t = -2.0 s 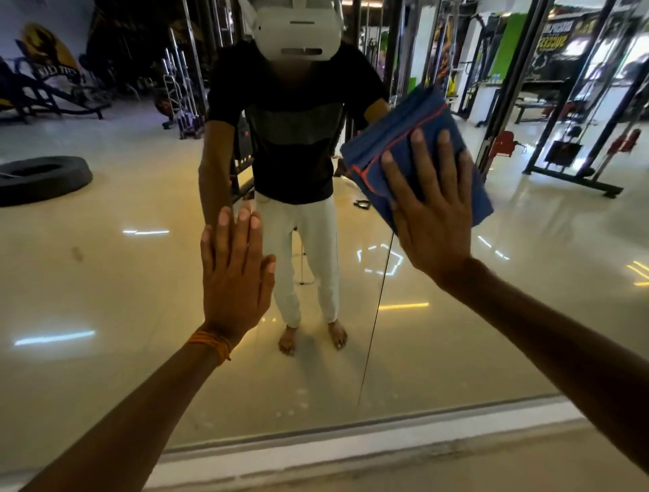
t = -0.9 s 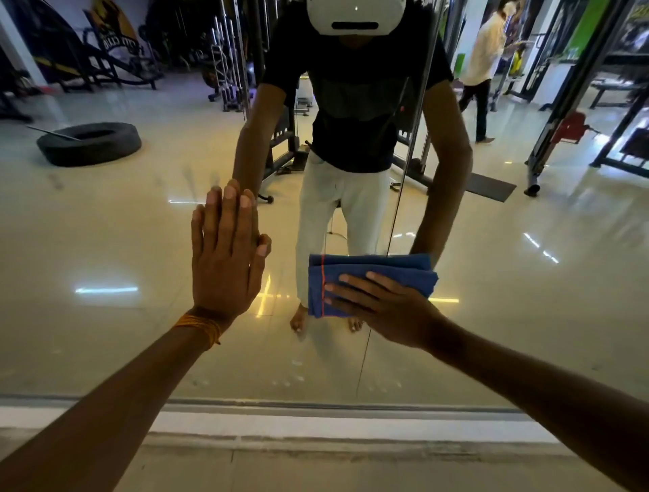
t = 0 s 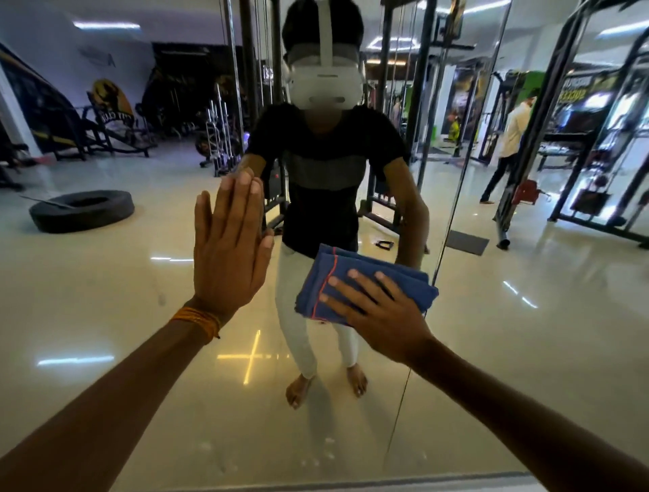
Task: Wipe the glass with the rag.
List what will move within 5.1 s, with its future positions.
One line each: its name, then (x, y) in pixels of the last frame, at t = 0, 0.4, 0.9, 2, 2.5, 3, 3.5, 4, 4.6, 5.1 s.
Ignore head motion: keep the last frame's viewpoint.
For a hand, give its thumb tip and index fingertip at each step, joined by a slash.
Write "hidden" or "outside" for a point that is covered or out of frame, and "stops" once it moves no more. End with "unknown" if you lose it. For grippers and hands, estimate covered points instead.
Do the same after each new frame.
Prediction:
blue rag with red trim: (365, 287) (356, 234) (337, 258) (534, 309) (500, 334) (437, 323) (355, 309) (313, 316) (371, 302) (392, 269)
left hand: (267, 231)/(248, 184) (268, 234)/(252, 190) (246, 226)/(221, 178) (363, 263)/(364, 225) (373, 264)/(367, 224) (293, 289)/(290, 251) (273, 289)/(268, 252) (244, 289)/(239, 252) (238, 286)/(229, 249) (204, 281)/(186, 242)
right hand: (356, 309)/(330, 286) (338, 260)/(326, 223) (318, 287)/(303, 252) (533, 307)/(557, 317) (510, 322)/(521, 343) (447, 312)/(473, 328) (338, 306)/(378, 294) (287, 326)/(318, 301) (355, 305)/(394, 290) (381, 277)/(421, 265)

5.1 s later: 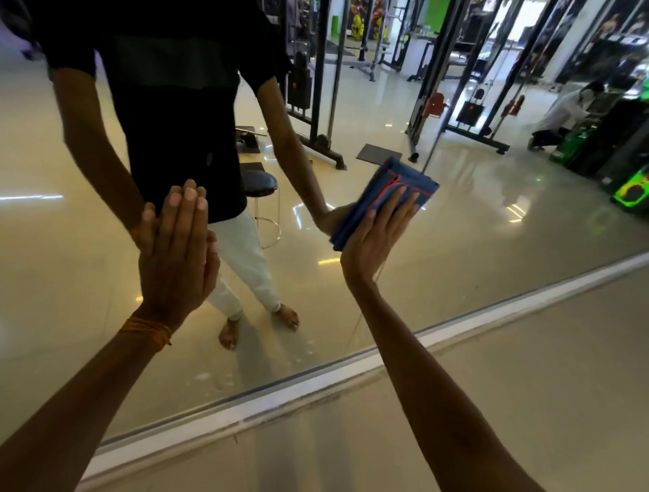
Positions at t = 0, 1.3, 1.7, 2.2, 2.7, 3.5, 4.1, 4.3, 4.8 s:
blue rag with red trim: (383, 203) (271, 145) (248, 192) (267, 92) (319, 96) (368, 244) (356, 169) (318, 226) (287, 233)
left hand: (207, 236)/(188, 198) (147, 187)/(103, 133) (103, 220)/(49, 174) (110, 219)/(51, 175) (137, 213)/(71, 179) (269, 259)/(233, 235) (252, 258)/(208, 242) (223, 259)/(177, 242) (167, 250)/(109, 234)
right hand: (377, 211)/(406, 197) (261, 168)/(230, 135) (251, 213)/(205, 202) (247, 132)/(227, 88) (300, 136)/(292, 90) (368, 256)/(347, 255) (346, 199)/(335, 180) (317, 246)/(293, 241) (287, 251)/(257, 251)

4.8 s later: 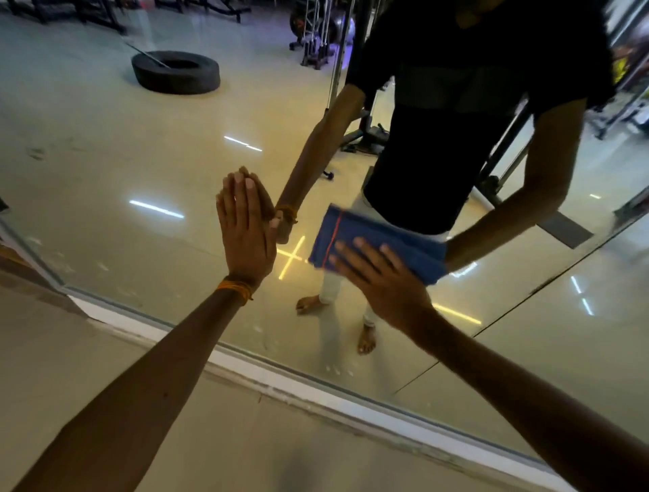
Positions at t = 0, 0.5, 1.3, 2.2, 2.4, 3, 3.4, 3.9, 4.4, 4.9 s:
blue rag with red trim: (378, 246) (362, 257) (321, 222) (347, 132) (392, 38) (435, 135) (499, 208) (501, 257) (502, 272) (341, 366)
left hand: (270, 209)/(239, 177) (272, 214)/(248, 176) (215, 178)/(183, 138) (204, 115)/(180, 54) (207, 57)/outside (301, 35)/outside (372, 134)/(377, 69) (381, 187)/(384, 135) (347, 270)/(341, 233) (346, 338)/(345, 332)
right hand: (370, 264)/(340, 248) (357, 274)/(327, 256) (311, 239)/(281, 219) (322, 159)/(305, 120) (368, 63)/outside (401, 157)/(422, 97) (456, 212)/(502, 171) (461, 274)/(497, 241) (495, 288)/(516, 252) (347, 341)/(333, 339)

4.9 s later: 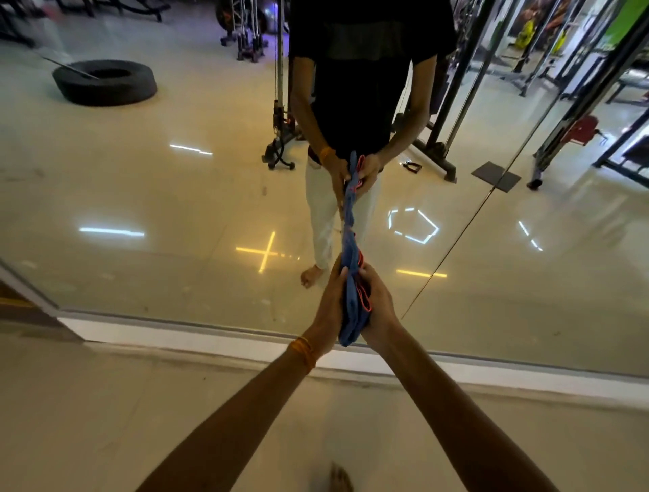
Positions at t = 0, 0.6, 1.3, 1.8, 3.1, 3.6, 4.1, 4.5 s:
blue rag with red trim: (354, 289) (275, 272) (235, 148) (209, 145) hidden (293, 200) (237, 155) (189, 143)
left hand: (356, 260)/(350, 268) (271, 244)/(287, 253) (246, 140)/(205, 141) (213, 135)/(176, 140) unknown
right hand: (354, 271)/(343, 273) (319, 248)/(311, 243) (349, 135)/(349, 93) (349, 133)/(349, 92) unknown

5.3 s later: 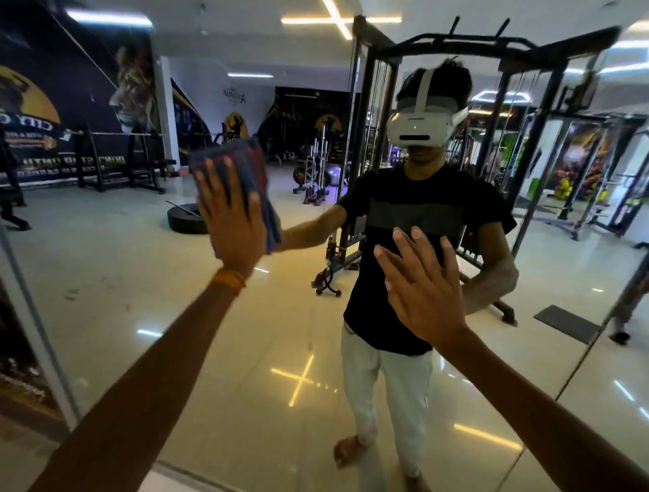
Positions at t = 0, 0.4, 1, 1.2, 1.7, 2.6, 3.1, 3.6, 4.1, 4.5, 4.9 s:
blue rag with red trim: (234, 198) (272, 223) (235, 189) (324, 239) (356, 299) (388, 378) (372, 398) (335, 368) (303, 343) (285, 341) (277, 322)
left hand: (252, 190)/(223, 164) (293, 225)/(274, 189) (251, 178)/(220, 154) (345, 248)/(323, 210) (386, 300)/(352, 270) (408, 382)/(370, 364) (393, 403)/(358, 384) (360, 374)/(334, 349) (325, 357)/(305, 328) (309, 352)/(290, 325) (299, 332)/(279, 305)
right hand: (390, 275)/(385, 241) (380, 246)/(379, 209) (420, 233)/(417, 195) (426, 237)/(424, 199) (447, 282)/(441, 246) (450, 352)/(445, 323) (427, 381)/(423, 352) (386, 351)/(381, 327) (374, 350)/(376, 324) (375, 349)/(377, 323) (332, 305)/(325, 279)

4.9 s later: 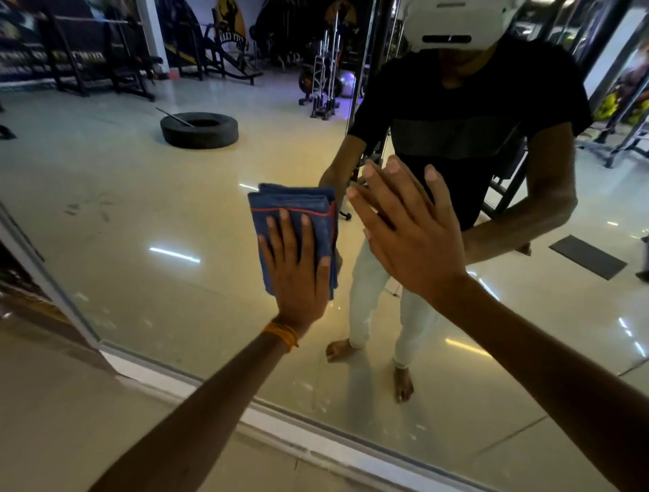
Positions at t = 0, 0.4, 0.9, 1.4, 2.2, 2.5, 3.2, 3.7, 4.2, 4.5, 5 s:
blue rag with red trim: (295, 238) (297, 242) (261, 207) (279, 161) (205, 43) (179, 48) (340, 274) (328, 295) (316, 302) (227, 286) (202, 223)
left hand: (324, 252)/(298, 216) (325, 259)/(304, 223) (297, 220)/(269, 179) (311, 181)/(298, 125) (246, 55)/outside (202, 42)/(149, 11) (365, 286)/(336, 254) (356, 306)/(317, 283) (330, 305)/(295, 291) (229, 286)/(206, 286) (217, 227)/(185, 204)
right hand: (372, 217)/(367, 178) (373, 220)/(369, 180) (372, 216)/(368, 177) (389, 113)/(388, 43) (405, 104)/(410, 23) (404, 105)/(408, 25) (419, 261)/(413, 227) (410, 296)/(409, 271) (391, 300)/(380, 274) (377, 294)/(367, 271) (334, 245)/(323, 217)

